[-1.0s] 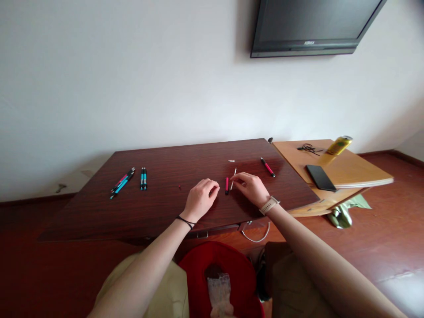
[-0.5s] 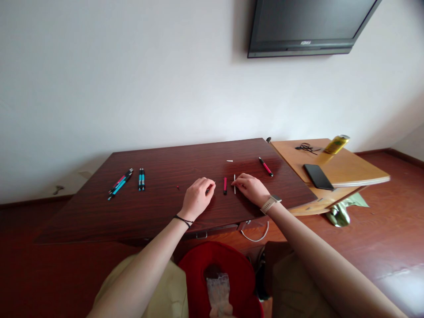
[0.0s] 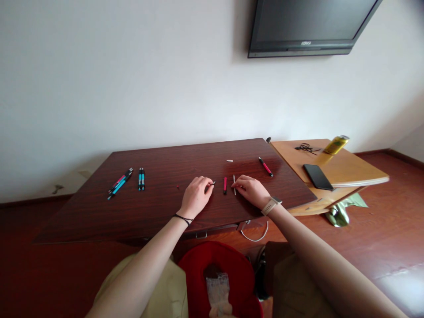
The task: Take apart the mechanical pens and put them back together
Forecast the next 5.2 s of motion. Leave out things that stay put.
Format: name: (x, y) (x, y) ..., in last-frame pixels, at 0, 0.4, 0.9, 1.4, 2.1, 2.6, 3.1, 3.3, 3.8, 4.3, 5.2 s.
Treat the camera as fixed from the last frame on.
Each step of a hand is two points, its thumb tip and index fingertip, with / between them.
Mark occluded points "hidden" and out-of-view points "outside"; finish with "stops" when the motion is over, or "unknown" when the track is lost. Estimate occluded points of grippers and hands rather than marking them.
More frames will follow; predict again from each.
small white clicker plunger: (229, 161) (229, 161) (229, 161) (229, 161) (233, 168) (208, 181) (193, 184) (189, 184) (181, 183) hidden hidden
left hand: (211, 186)/(213, 187) (209, 186)/(212, 188) (209, 199)/(213, 195) (207, 203)/(212, 200) (198, 198)/(203, 199) (197, 190)/(199, 187) (194, 186)/(195, 187) (190, 187)/(192, 188) (181, 186)/(182, 182) (182, 187)/(187, 181) (183, 189)/(188, 181)
right hand: (237, 187)/(232, 189) (241, 179)/(235, 179) (236, 170)/(231, 164) (232, 167)/(228, 162) (236, 168)/(234, 167) (212, 181)/(211, 177) (197, 188)/(195, 183) (193, 189)/(191, 183) (192, 189)/(184, 183) stops

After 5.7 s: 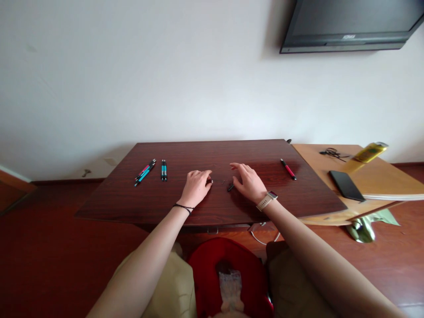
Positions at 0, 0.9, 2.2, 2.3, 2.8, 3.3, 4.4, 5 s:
black pen grip section: (230, 187) (230, 187) (237, 183) (235, 184) (225, 180) (223, 181) (197, 177) (200, 177)
metal pen tip cone: (235, 182) (235, 182) (243, 182) (240, 183) (231, 179) (227, 180) hidden (218, 181)
left hand: (210, 183)/(214, 174) (216, 181)/(219, 174) (236, 187)/(234, 186) (234, 187)/(232, 185) (224, 182)/(222, 182) (219, 180)/(218, 187) (193, 176)/(194, 189) (196, 177)/(197, 189)
right hand: (235, 178)/(229, 166) (252, 179)/(247, 168) (245, 182)/(243, 181) (243, 183)/(242, 184) (233, 181)/(233, 182) (229, 181)/(229, 180) (222, 180)/(216, 172) (221, 181)/(216, 172)

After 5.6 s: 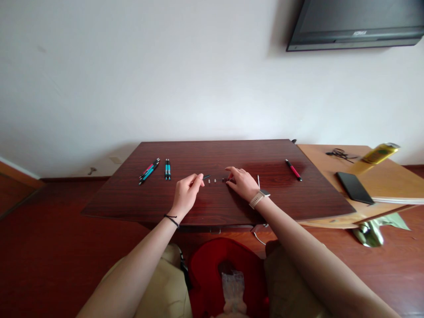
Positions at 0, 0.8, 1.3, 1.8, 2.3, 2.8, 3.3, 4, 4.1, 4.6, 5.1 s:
black pen grip section: (206, 177) (214, 176) (233, 175) (243, 175) (245, 178) (241, 179) stops
left hand: (202, 176)/(202, 188) (210, 176)/(210, 187) (227, 174)/(227, 186) (240, 175)/(238, 186) (239, 181)/(236, 191) (230, 183)/(229, 192) (226, 186)/(225, 193) (224, 201)/(222, 204) stops
right hand: (229, 182)/(226, 171) (245, 168)/(240, 164) (241, 179)/(238, 170) (238, 184)/(237, 170) (242, 183)/(242, 173) (239, 185)/(239, 175) (240, 183)/(239, 176) (230, 203)/(229, 203) stops

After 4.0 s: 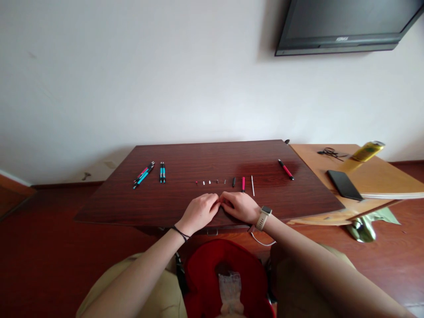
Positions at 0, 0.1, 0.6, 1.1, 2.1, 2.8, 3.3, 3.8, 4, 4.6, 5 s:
red pen barrel: (243, 184) (243, 184) (243, 184) (243, 184) (243, 184) (243, 184) (241, 182) (220, 190) (216, 192) (215, 185) (221, 192)
left hand: (218, 203)/(216, 206) (218, 203)/(216, 206) (218, 202)/(217, 206) (218, 202)/(216, 205) (221, 205)/(219, 209) (227, 206)/(226, 210) (227, 205)/(226, 209) (226, 193)/(225, 194) (221, 186)/(221, 193) (220, 187)/(223, 185) (225, 195)/(229, 193)
right hand: (224, 205)/(223, 205) (224, 205)/(223, 205) (224, 204)/(223, 205) (224, 204)/(224, 205) (227, 207)/(225, 206) (242, 196)/(242, 166) (241, 192)/(239, 166) (223, 209)/(220, 182) (220, 212)/(218, 181) (226, 201)/(221, 185) (223, 203)/(224, 200)

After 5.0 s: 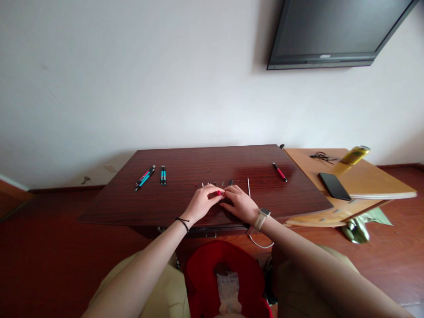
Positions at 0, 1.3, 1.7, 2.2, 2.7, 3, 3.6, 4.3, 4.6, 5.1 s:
small white clicker plunger: (203, 185) hidden hidden (204, 178) (211, 178) (218, 183) (219, 182) hidden hidden hidden
left hand: (222, 196)/(226, 194) (202, 185)/(202, 183) (203, 183)/(204, 185) (203, 178)/(204, 179) (209, 180)/(209, 179) (215, 184)/(215, 184) (216, 185)/(217, 184) (222, 198)/(223, 186) stops
right hand: (221, 204)/(221, 201) (223, 206)/(222, 201) (223, 206)/(222, 202) (225, 205)/(222, 199) (231, 192)/(224, 183) (228, 189)/(224, 185) (221, 186)/(220, 183) (222, 189)/(221, 184) (223, 191)/(221, 184) (225, 192)/(221, 185)

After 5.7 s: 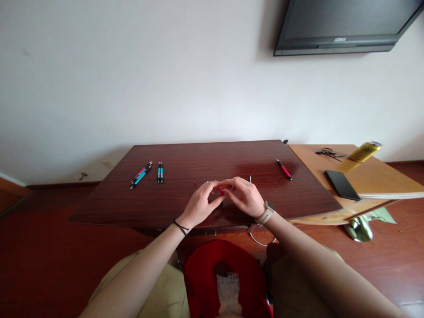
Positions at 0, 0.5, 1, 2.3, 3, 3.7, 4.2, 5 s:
left hand: (223, 197)/(223, 186) (206, 183)/(208, 179) (208, 183)/(210, 183) (204, 186)/(208, 186) (205, 185)/(212, 184) (213, 179)/(214, 173) (220, 186)/(222, 174) (223, 191)/(224, 176)

